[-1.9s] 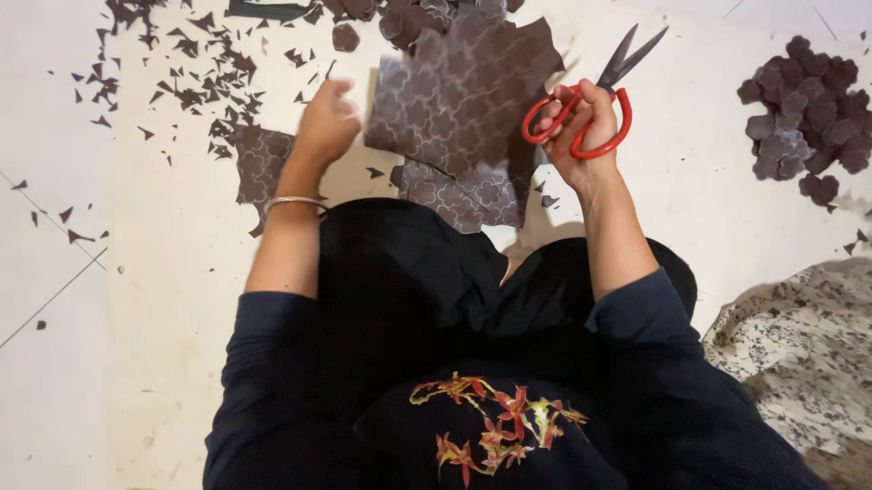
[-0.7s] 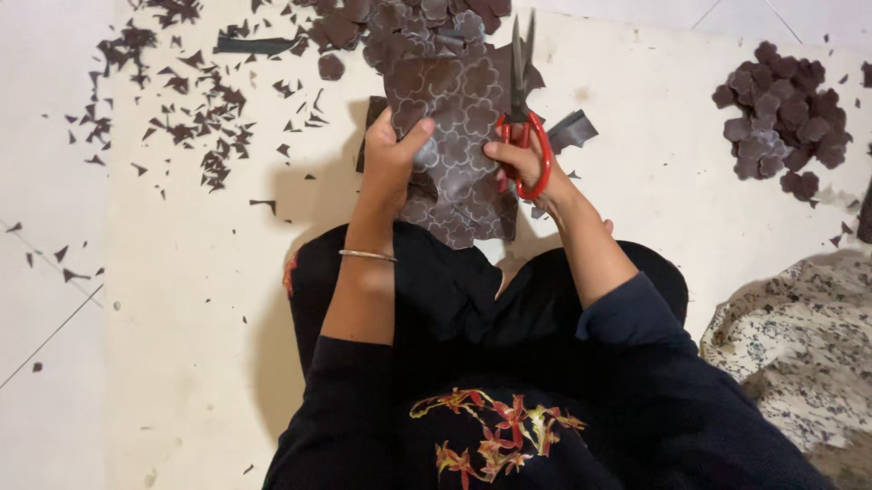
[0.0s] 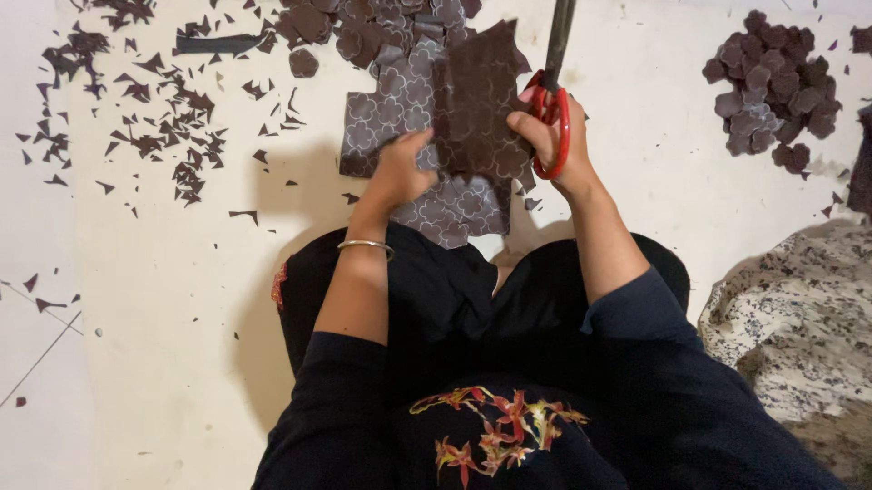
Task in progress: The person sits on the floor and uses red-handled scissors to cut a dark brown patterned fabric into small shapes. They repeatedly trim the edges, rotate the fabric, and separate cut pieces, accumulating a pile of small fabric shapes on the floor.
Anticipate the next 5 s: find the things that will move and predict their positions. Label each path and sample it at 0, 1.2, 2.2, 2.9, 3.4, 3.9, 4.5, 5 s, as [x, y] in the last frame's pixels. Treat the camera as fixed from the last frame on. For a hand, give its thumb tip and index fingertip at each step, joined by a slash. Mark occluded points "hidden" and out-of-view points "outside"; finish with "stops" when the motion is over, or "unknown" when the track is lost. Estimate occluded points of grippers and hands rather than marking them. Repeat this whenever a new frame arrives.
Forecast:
red-handled scissors: [549, 93] [556, 94] [463, 156] [459, 161] [460, 159] [469, 157] [488, 151] [485, 147]
smaller brown patterned fabric sheet: [480, 103] [442, 115] [291, 71] [352, 89] [358, 91] [358, 89] [372, 84] [333, 59]
left hand: [437, 168]/[436, 121] [444, 161]/[447, 169] [380, 97]/[377, 98] [431, 120]/[427, 115] [434, 122]/[431, 116] [433, 120]/[428, 110] [432, 125]/[428, 112] [409, 124]/[404, 91]
right hand: [513, 117]/[523, 102] [524, 129]/[521, 110] [457, 175]/[446, 170] [464, 180]/[446, 175] [476, 176]/[453, 182] [483, 173]/[466, 179] [509, 168]/[504, 183] [506, 163]/[510, 176]

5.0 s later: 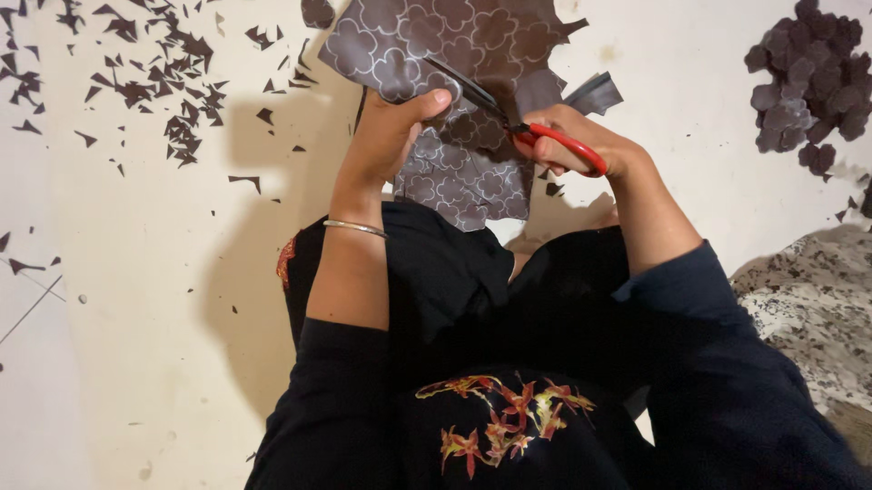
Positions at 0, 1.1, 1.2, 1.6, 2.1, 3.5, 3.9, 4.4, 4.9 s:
red-handled scissors: [518, 128] [511, 140] [511, 140] [512, 142] [503, 128] [534, 136] [539, 139] [521, 139] [518, 136]
smaller brown patterned fabric sheet: [443, 48] [444, 55] [444, 54] [441, 55] [449, 46] [469, 57] [469, 55] [482, 54] [482, 55]
left hand: [437, 97]/[432, 59] [441, 109]/[437, 72] [439, 109]/[437, 79] [428, 111]/[426, 88] [439, 72]/[402, 63] [431, 77]/[421, 22] [431, 76]/[421, 17] [449, 94]/[437, 19] [454, 99]/[434, 15]
right hand: [544, 150]/[538, 160] [541, 157]/[532, 172] [540, 157]/[530, 172] [543, 157]/[536, 173] [504, 140]/[513, 159] [564, 140]/[540, 184] [567, 142]/[545, 182] [547, 150]/[519, 177] [557, 136]/[515, 181]

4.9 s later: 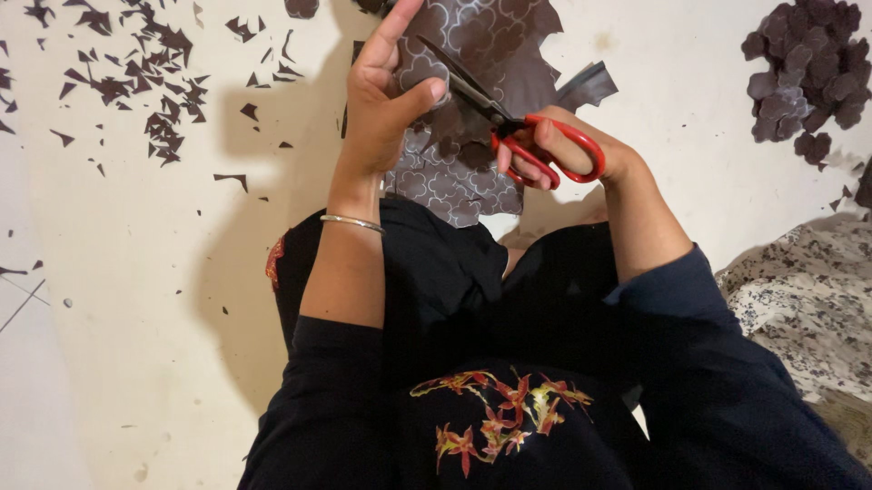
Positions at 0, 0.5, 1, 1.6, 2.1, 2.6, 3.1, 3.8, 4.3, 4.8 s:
red-handled scissors: [510, 125] [495, 119] [490, 122] [503, 118] [520, 114] [524, 124] [519, 118] [499, 121] stops
smaller brown patterned fabric sheet: [470, 41] [457, 38] [447, 38] [455, 41] [477, 44] [486, 40] stops
left hand: [442, 88]/outside [439, 69]/outside [441, 68]/outside [442, 74]/outside [444, 86]/outside [443, 101]/outside [433, 76]/[419, 3] [432, 70]/[420, 6] [432, 67]/[415, 7] [438, 75]/[417, 2]
right hand: [550, 125]/[508, 172] [515, 129]/[490, 157] [498, 139]/[483, 151] [511, 140]/[501, 148] [537, 143]/[531, 149] [528, 150]/[523, 158] [541, 138]/[525, 157] [533, 133]/[495, 161] stops

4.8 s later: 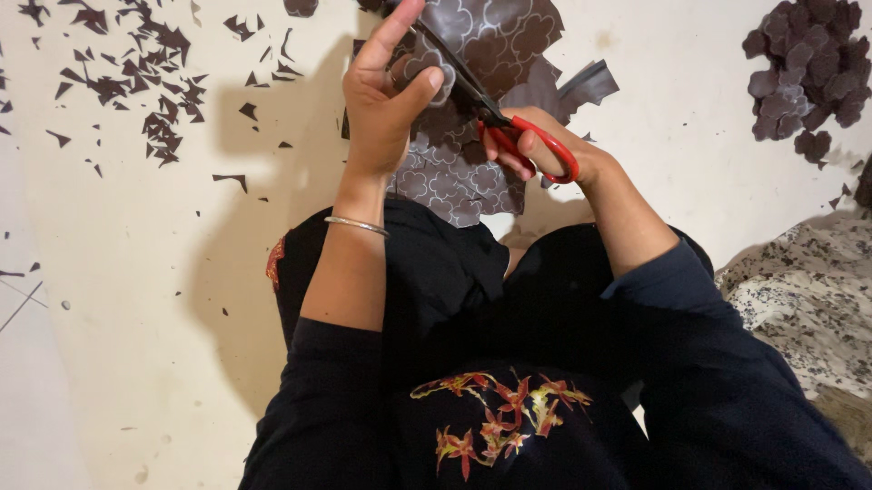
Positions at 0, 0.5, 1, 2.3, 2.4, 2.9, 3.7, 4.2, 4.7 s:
smaller brown patterned fabric sheet: [490, 41] [491, 44] [490, 50] [472, 42] [476, 54] [482, 72] [480, 89] stops
flower-shaped brown fabric cutout: [424, 78] [423, 80] [423, 84] [407, 63] [409, 69] [412, 76] [412, 81] stops
left hand: [438, 77]/[416, 4] [436, 81]/[415, 9] [441, 85]/[427, 11] [431, 72]/[402, 8] [434, 81]/[403, 8] [439, 89]/[407, 2] [435, 103]/[402, 0] [430, 104]/outside [429, 103]/outside
right hand: [535, 136]/[497, 157] [537, 140]/[509, 158] [542, 138]/[525, 154] [506, 145]/[500, 155] [507, 146]/[500, 158] [524, 144]/[519, 158] [524, 145]/[507, 164] [519, 146]/[518, 164] [518, 137]/[525, 161]

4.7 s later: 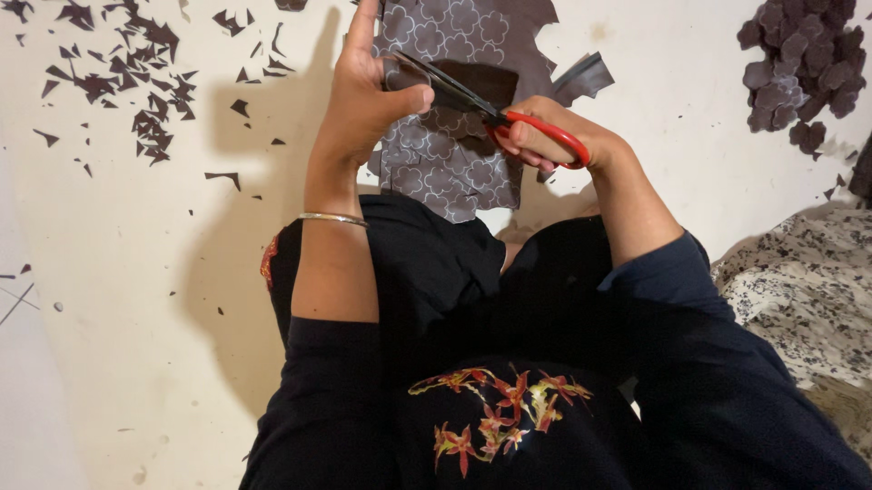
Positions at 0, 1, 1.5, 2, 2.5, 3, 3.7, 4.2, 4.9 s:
red-handled scissors: [500, 117] [494, 120] [511, 76] [522, 49] [556, 40] [503, 80] [469, 105] [470, 98] [467, 96]
smaller brown patterned fabric sheet: [474, 84] [467, 89] [458, 5] stops
flower-shaped brown fabric cutout: [405, 75] [399, 74] [387, 45] [463, 70] [478, 82] [421, 49] stops
left hand: [426, 96]/outside [424, 91]/outside [410, 53]/[390, 10] [448, 60]/[441, 37] [463, 90]/[479, 65] [431, 58]/[428, 38] [430, 49]/[420, 34] stops
right hand: [517, 131]/[524, 156] [518, 123]/[519, 158] [531, 95]/[494, 118] [471, 88]/[495, 78] [503, 66]/[522, 54] [489, 90]/[477, 96] [459, 118]/[452, 126] [470, 106]/[457, 131] [479, 104]/[468, 136]

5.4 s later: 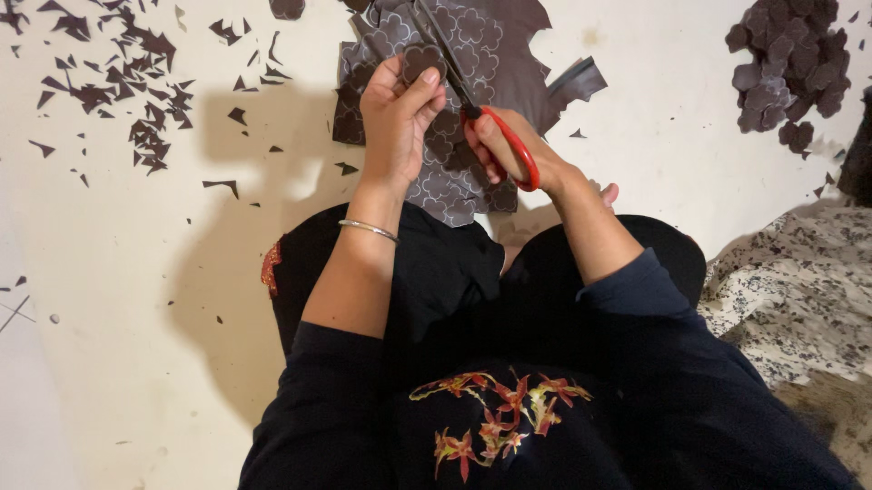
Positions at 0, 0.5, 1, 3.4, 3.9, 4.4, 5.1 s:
red-handled scissors: [474, 110] [486, 112] [509, 91] [519, 108] [520, 103] [524, 96] [516, 80]
large brown patterned fabric sheet: [350, 101] [350, 101] [350, 101] [350, 101] [350, 101] [350, 101] [497, 108]
flower-shaped brown fabric cutout: [424, 64] [421, 65] [400, 68] hidden hidden hidden hidden
left hand: [431, 70]/[425, 56] [429, 75]/[425, 59] [400, 78]/[403, 61] unknown
right hand: [487, 116]/[481, 147] [496, 115]/[500, 150] [499, 94]/[503, 130] [499, 131]/[534, 143] [500, 125]/[536, 136] [502, 118]/[542, 128] [495, 95]/[530, 109]

